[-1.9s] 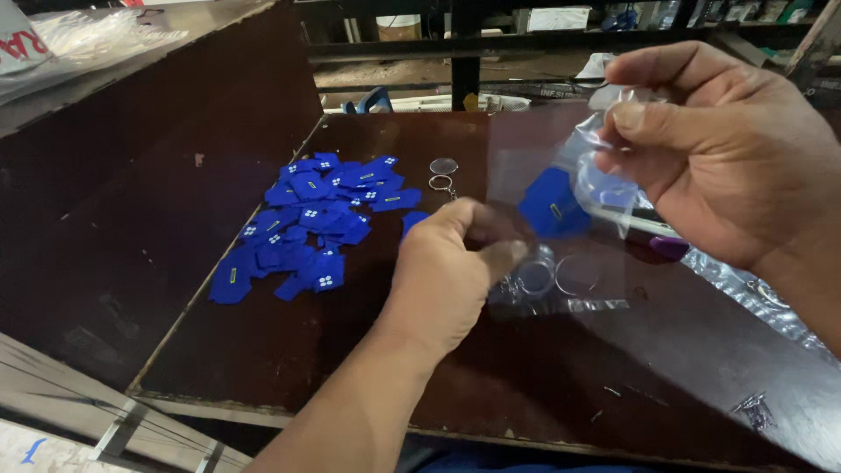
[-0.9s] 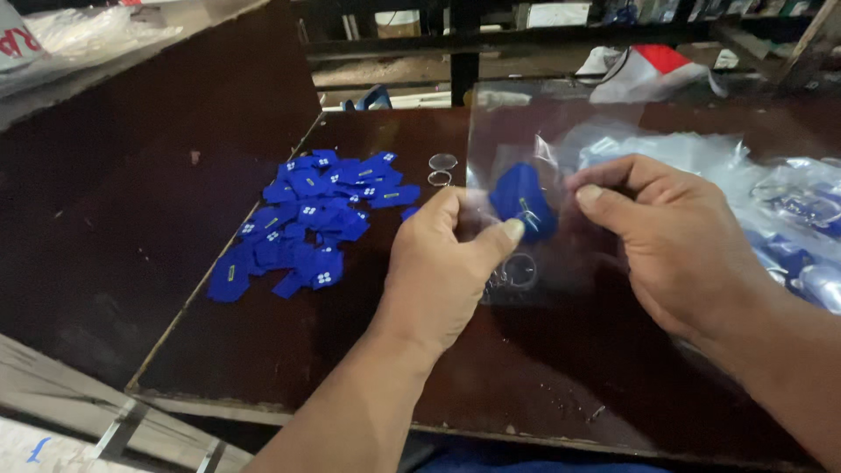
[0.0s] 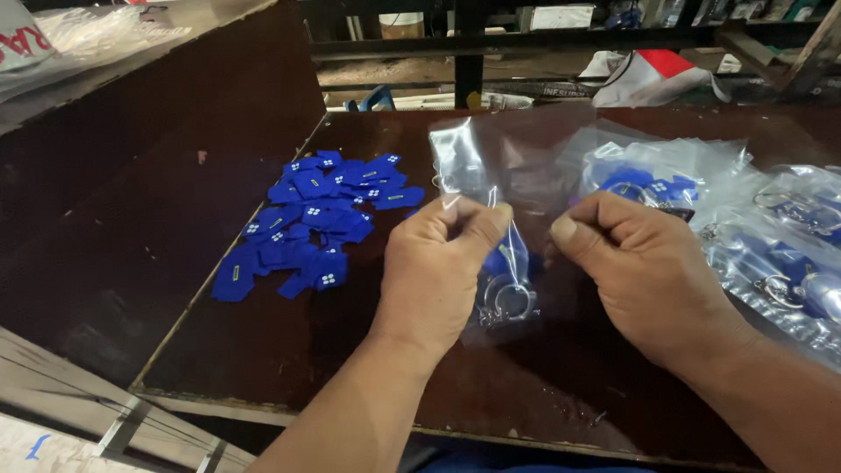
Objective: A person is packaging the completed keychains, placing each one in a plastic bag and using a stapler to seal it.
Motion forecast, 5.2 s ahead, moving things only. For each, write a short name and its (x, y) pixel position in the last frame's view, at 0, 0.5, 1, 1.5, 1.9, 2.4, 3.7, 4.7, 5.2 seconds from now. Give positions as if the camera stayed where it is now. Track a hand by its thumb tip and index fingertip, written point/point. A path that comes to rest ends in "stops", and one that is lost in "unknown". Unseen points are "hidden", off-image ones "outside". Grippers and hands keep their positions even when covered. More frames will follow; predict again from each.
clear plastic bag with keychain parts: (515, 226) (523, 223) (541, 200) (546, 209) (546, 211) (549, 213) (546, 225) (539, 227) (519, 237)
blue shirt-shaped piece with four white dots: (325, 269) (325, 269) (325, 269) hidden hidden hidden (494, 224) (531, 234) (532, 230)
left hand: (506, 209)/(493, 241) (497, 202)/(499, 211) (493, 224)/(498, 232) (408, 240)/(410, 214) (326, 280)/(317, 287) (330, 277)/(336, 286) (492, 231)/(478, 243) (515, 247)/(510, 255) (496, 224)/(485, 255)
right hand: (558, 224)/(556, 248) (568, 221)/(564, 234) (588, 210)/(586, 217) (568, 226)/(560, 218) (570, 225)/(566, 216) (574, 225)/(564, 216) (583, 226)/(569, 223) (555, 250)/(544, 253) (557, 243)/(538, 239)

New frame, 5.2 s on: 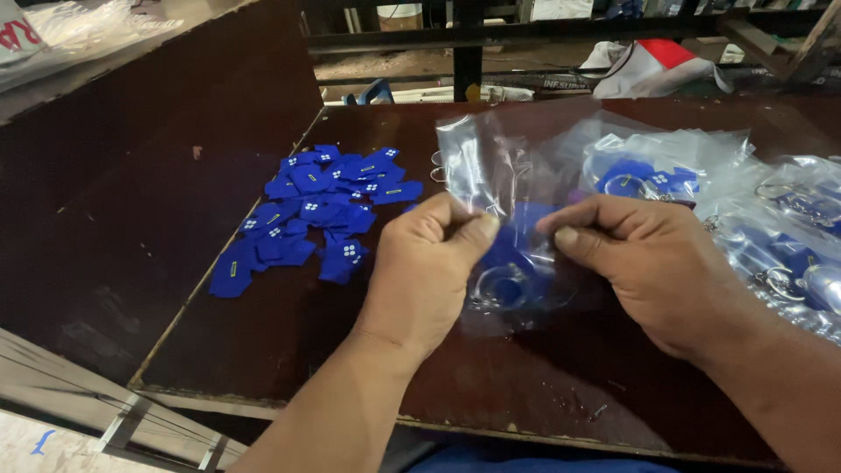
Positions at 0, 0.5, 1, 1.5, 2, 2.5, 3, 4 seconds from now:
clear plastic bag with keychain parts: (519, 230) (538, 255) (529, 270) (532, 271) (525, 263) (515, 257) (519, 258) (529, 266)
blue shirt-shaped piece with four white dots: (532, 223) (557, 210) (546, 227) (538, 240) (548, 231) (539, 240) (598, 181) (548, 140)
left hand: (496, 218)/(484, 249) (501, 242)/(501, 239) (474, 215)/(481, 220) (473, 204)/(481, 232) (475, 215)/(481, 222) (472, 211)/(478, 220) (480, 220)/(486, 227) (486, 216)/(486, 245)
right hand: (557, 236)/(538, 232) (581, 205)/(573, 218) (565, 224)/(566, 233) (559, 230)/(562, 244) (567, 222)/(564, 227) (553, 237)/(547, 240) (598, 199)/(612, 178) (567, 127)/(565, 140)

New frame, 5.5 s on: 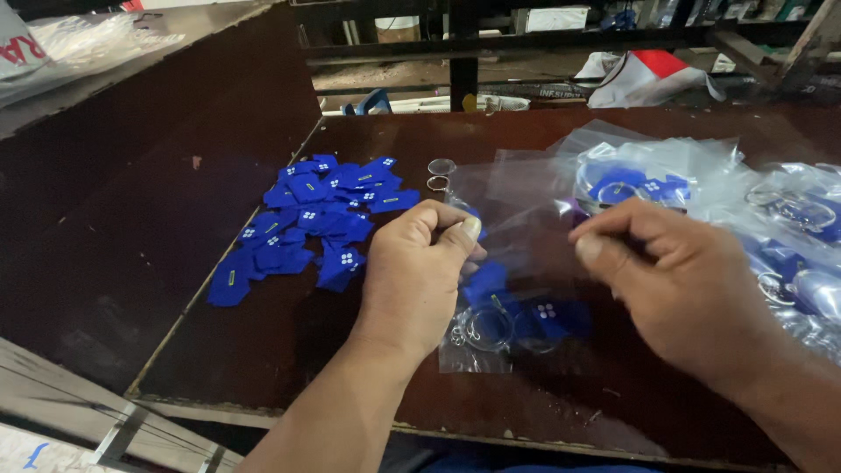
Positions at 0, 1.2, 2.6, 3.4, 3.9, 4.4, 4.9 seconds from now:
clear plastic bag with keychain parts: (510, 265) (506, 271) (520, 275) (519, 271) (518, 267) (519, 203) (523, 211)
blue shirt-shaped piece with four white dots: (552, 319) (583, 235) (525, 156) (533, 161) (514, 191) (501, 212) (498, 217)
left hand: (473, 224)/(479, 233) (478, 224)/(480, 237) (483, 224)/(484, 254) (478, 223)/(486, 242) (480, 226)/(487, 224) (500, 211)/(478, 186) (515, 259)/(511, 233)
right hand: (587, 247)/(575, 247) (592, 259)/(584, 196) (542, 153)/(536, 168) (553, 161)/(548, 170) (548, 174)/(539, 155) (575, 96)/(564, 66) (554, 237)/(545, 228)

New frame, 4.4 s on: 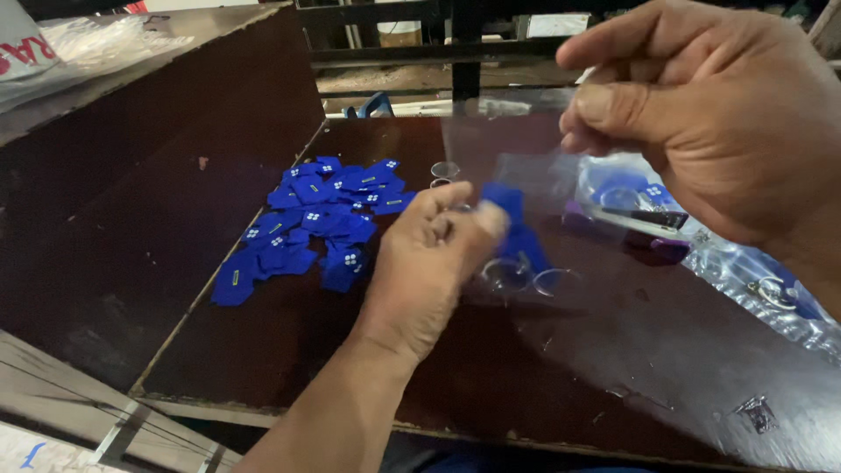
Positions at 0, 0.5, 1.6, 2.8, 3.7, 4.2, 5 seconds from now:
clear plastic bag with keychain parts: (519, 204) (523, 212) (523, 228) (552, 196) (552, 196) (513, 218) (525, 272)
blue shirt-shaped piece with four white dots: (502, 213) (498, 218) (504, 233) (534, 206) (544, 224) (512, 233) (519, 282)
left hand: (501, 211)/(479, 187) (515, 259)/(511, 234) (499, 246)/(499, 229) (502, 246)/(500, 232) (471, 237)/(476, 263) (503, 247)/(505, 240) (515, 249)/(505, 237)
right hand: (575, 98)/(564, 69) (553, 238)/(545, 229) (566, 234)/(576, 233) (588, 223)/(593, 220) (585, 213)/(571, 226) (543, 250)/(532, 263) (558, 240)/(561, 253)

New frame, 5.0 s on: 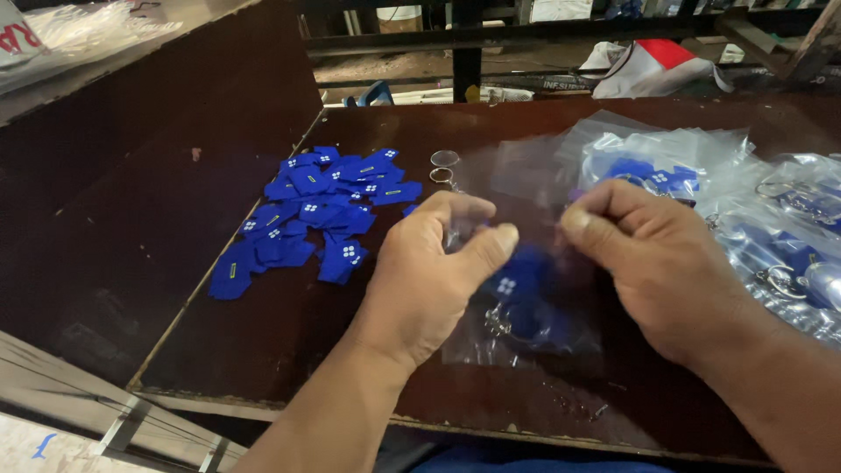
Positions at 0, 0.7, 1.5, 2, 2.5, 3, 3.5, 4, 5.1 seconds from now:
clear plastic bag with keychain parts: (526, 263) (533, 274) (534, 255) (522, 274) (517, 270) (542, 330) (555, 323) (549, 330) (527, 274)
blue shirt-shaped piece with four white dots: (519, 273) (533, 286) (537, 270) (526, 271) (535, 286) (544, 301) (553, 316) (550, 324) (543, 280)
left hand: (515, 240)/(504, 227) (523, 264)/(513, 265) (493, 211)/(497, 227) (484, 205)/(494, 220) (495, 194)/(492, 211) (546, 271)/(549, 224) (545, 267)/(534, 275) (551, 266)/(527, 280) (473, 189)/(483, 199)
right hand: (560, 229)/(563, 243) (540, 263)/(546, 268) (579, 224)/(566, 171) (549, 243)/(522, 197) (542, 248)/(514, 210) (565, 216)/(539, 239) (574, 217)/(570, 176) (587, 217)/(585, 192) (557, 232)/(527, 226)

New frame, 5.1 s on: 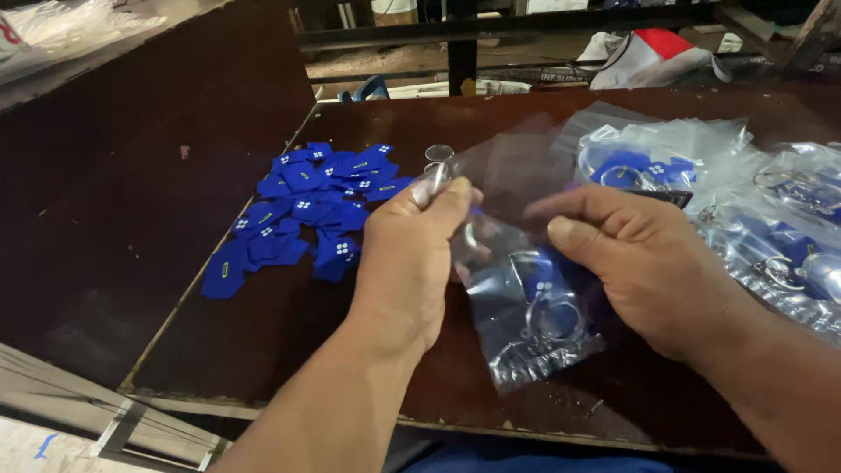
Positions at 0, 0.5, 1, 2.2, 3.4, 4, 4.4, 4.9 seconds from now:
clear plastic bag with keychain parts: (523, 269) (513, 305) (518, 243) (528, 325) (548, 313) (549, 315) (548, 324) (554, 333)
blue shirt-shaped piece with four white dots: (539, 275) (512, 299) (521, 269) (526, 318) (545, 307) (546, 312) (547, 317) (547, 339)
left hand: (467, 183)/(477, 193) (426, 171)/(471, 201) (476, 213)/(486, 219) (524, 249)/(487, 181) (535, 255)/(518, 273) (524, 260)/(516, 280) (548, 250)/(519, 267) (505, 229)/(492, 220)
right hand: (553, 226)/(522, 221) (533, 257)/(497, 225) (546, 249)/(557, 153) (522, 210)/(514, 231) (554, 183)/(556, 191) (580, 189)/(579, 173) (579, 186)/(572, 140) (547, 242)/(549, 149)

